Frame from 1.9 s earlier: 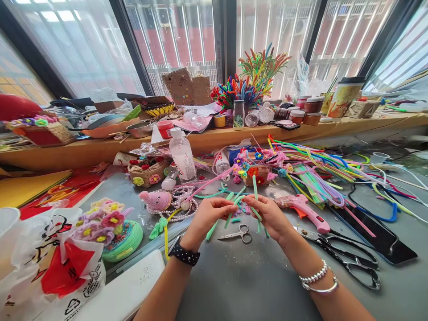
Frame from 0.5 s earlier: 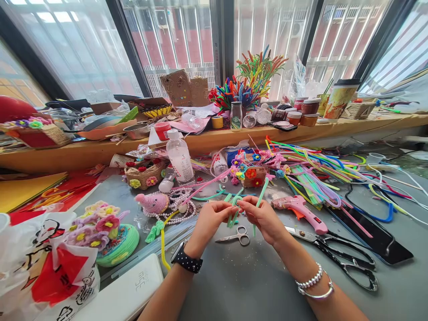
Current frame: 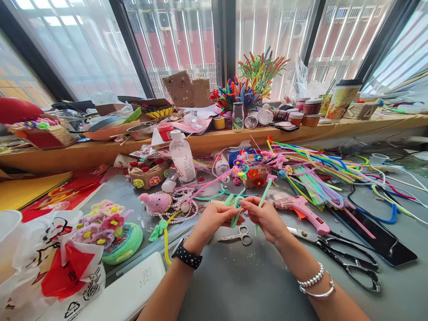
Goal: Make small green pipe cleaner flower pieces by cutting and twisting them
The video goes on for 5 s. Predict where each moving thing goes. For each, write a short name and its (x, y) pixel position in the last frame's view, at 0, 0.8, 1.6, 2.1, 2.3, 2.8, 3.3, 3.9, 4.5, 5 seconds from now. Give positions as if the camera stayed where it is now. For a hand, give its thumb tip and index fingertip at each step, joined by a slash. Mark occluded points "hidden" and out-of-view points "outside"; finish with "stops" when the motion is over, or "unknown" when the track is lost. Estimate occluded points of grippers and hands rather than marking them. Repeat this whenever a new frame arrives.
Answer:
light green pipe cleaner: (242, 205) (243, 212) (245, 211) (245, 210) (247, 209) (246, 209) (248, 213) (248, 212) (243, 213) (232, 200)
left hand: (242, 210)/(246, 213) (248, 222)/(251, 227) (253, 227)/(253, 226) (251, 220)/(252, 227) (252, 221)/(254, 229) (251, 221)/(253, 228) (252, 225)/(252, 235) (249, 222)/(253, 228) (248, 216)/(252, 224) (237, 201)/(240, 199)
right hand: (242, 203)/(244, 206) (246, 205)/(245, 209) (249, 198)/(247, 200) (249, 198)/(246, 199) (251, 197)/(243, 194) (253, 196)/(244, 196) (252, 198)/(245, 200) (255, 198)/(242, 202) (247, 201)/(239, 203) (237, 204)/(232, 204)

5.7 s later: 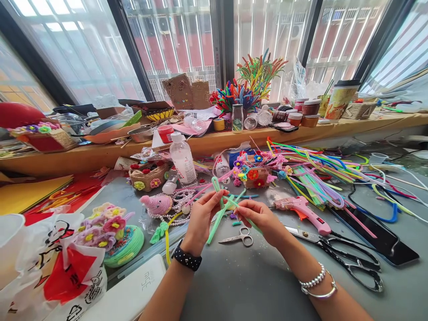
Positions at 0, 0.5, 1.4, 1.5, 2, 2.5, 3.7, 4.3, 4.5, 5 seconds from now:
light green pipe cleaner: (223, 196) (234, 199) (239, 197) (239, 197) (239, 201) (236, 196) (240, 209) (240, 204) stops
left hand: (223, 194)/(226, 193) (237, 202)/(240, 203) (241, 206)/(246, 208) (241, 205)/(246, 208) (243, 208)/(247, 212) (233, 198)/(236, 198) (244, 210)/(245, 224) (247, 211)/(242, 219) (252, 213)/(245, 221) (255, 214)/(248, 220)
right hand: (238, 210)/(235, 216) (249, 202)/(246, 202) (250, 198)/(250, 199) (248, 199)/(248, 202) (246, 201)/(246, 201) (251, 195)/(249, 197) (248, 210)/(248, 218) (249, 204)/(250, 209) (251, 201)/(249, 206) (252, 197)/(250, 200)

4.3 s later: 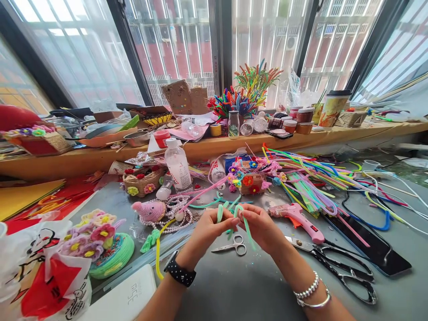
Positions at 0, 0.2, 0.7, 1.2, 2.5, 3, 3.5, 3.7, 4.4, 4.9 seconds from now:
light green pipe cleaner: (233, 212) (234, 212) (235, 212) (237, 214) (237, 214) (238, 213) (237, 215) (245, 212) (233, 215) (235, 216)
left hand: (239, 219)/(234, 227) (244, 222)/(237, 230) (247, 223)/(240, 228) (246, 220)/(237, 229) (248, 227)/(247, 236) (249, 228)/(247, 237) (247, 226)/(245, 231) (231, 205)/(237, 211) (235, 214)/(232, 210) (238, 216)/(234, 214)
right hand: (242, 212)/(242, 218) (244, 209)/(242, 214) (245, 205)/(243, 207) (246, 203)/(242, 203) (248, 202)/(240, 200) (248, 202)/(238, 201) (248, 202)/(242, 202) (250, 199)/(245, 199) (238, 209)/(237, 203) (238, 210)/(234, 206)

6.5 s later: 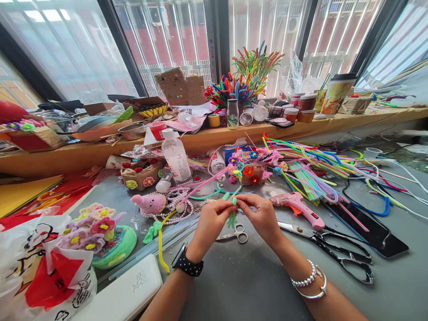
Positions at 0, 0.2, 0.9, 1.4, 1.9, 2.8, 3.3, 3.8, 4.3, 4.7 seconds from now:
light green pipe cleaner: (233, 210) (233, 209) (213, 189) (215, 196) (215, 196) (220, 190) (216, 188) (210, 187) (212, 188) (214, 189)
light green pipe cleaner: hidden hidden (231, 200) (231, 200) (229, 202) (248, 193) (249, 190) (248, 193) (231, 200) (230, 202)
left hand: (237, 208)/(242, 210) (236, 208)/(242, 210) (217, 196)/(217, 193) (213, 209)/(215, 200) (211, 209)/(214, 198) (229, 198)/(223, 188) (227, 197)/(218, 184) (221, 194)/(213, 184) (225, 196)/(216, 184) (226, 199)/(217, 184)
right hand: (238, 202)/(230, 198) (238, 203)/(231, 201) (244, 195)/(239, 192) (244, 197)/(237, 196) (238, 201)/(233, 200) (257, 185)/(257, 187) (260, 185)/(260, 188) (254, 187)/(252, 184) (238, 200)/(234, 201) (236, 203)/(231, 203)

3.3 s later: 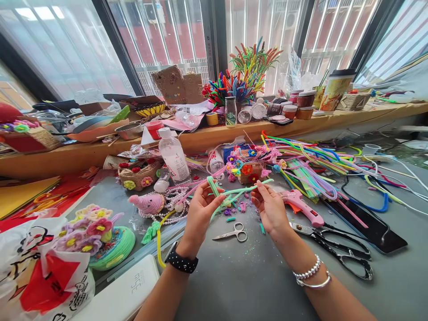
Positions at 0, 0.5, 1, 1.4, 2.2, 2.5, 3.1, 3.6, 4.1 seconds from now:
light green pipe cleaner: (213, 187) (207, 186) (210, 188) (212, 188) (208, 189) (209, 189) (209, 187) (207, 188) (203, 186)
light green pipe cleaner: (247, 189) (246, 192) (229, 199) (228, 201) (228, 199) (228, 200) (228, 199) (228, 199) (231, 191)
left hand: (225, 196)/(216, 183) (219, 193)/(211, 184) (223, 195)/(213, 183) (224, 198)/(215, 183) (220, 194)/(212, 186) (222, 195)/(213, 187) (221, 196)/(214, 186) (221, 197)/(212, 187) (217, 192)/(206, 185)
right hand: (258, 183)/(259, 186) (252, 186)/(250, 183) (236, 199)/(232, 200) (234, 202)/(230, 202) (231, 207)/(229, 193) (234, 203)/(229, 198) (235, 203)/(230, 198) (233, 203)/(228, 205) (242, 192)/(240, 192)

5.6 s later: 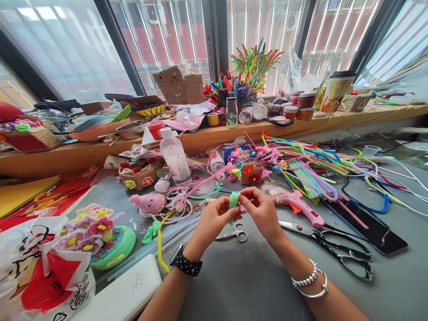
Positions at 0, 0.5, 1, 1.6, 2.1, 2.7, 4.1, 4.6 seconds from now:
light green pipe cleaner: (233, 202) (232, 207) (233, 210) (213, 193) (215, 196) (216, 190) (225, 194) (228, 196)
light green pipe cleaner: (236, 201) (234, 208) (234, 210) (214, 193) (216, 196) (217, 191) (227, 194) (230, 197)
light green pipe cleaner: (217, 209) (217, 209) (217, 209) (217, 209) (226, 203) (245, 193) (241, 192) (242, 195)
left hand: (241, 209)/(241, 206) (240, 209)/(243, 212) (239, 212)/(244, 218) (213, 201)/(213, 203) (212, 206)/(217, 204) (224, 195)/(225, 192) (231, 201)/(236, 197) (230, 203)/(238, 200)
right hand: (240, 197)/(239, 197) (238, 201)/(232, 196) (238, 203)/(230, 200) (243, 195)/(238, 199) (241, 196)/(237, 200) (245, 191)/(243, 193) (244, 192)/(243, 196) (240, 197)/(236, 196)

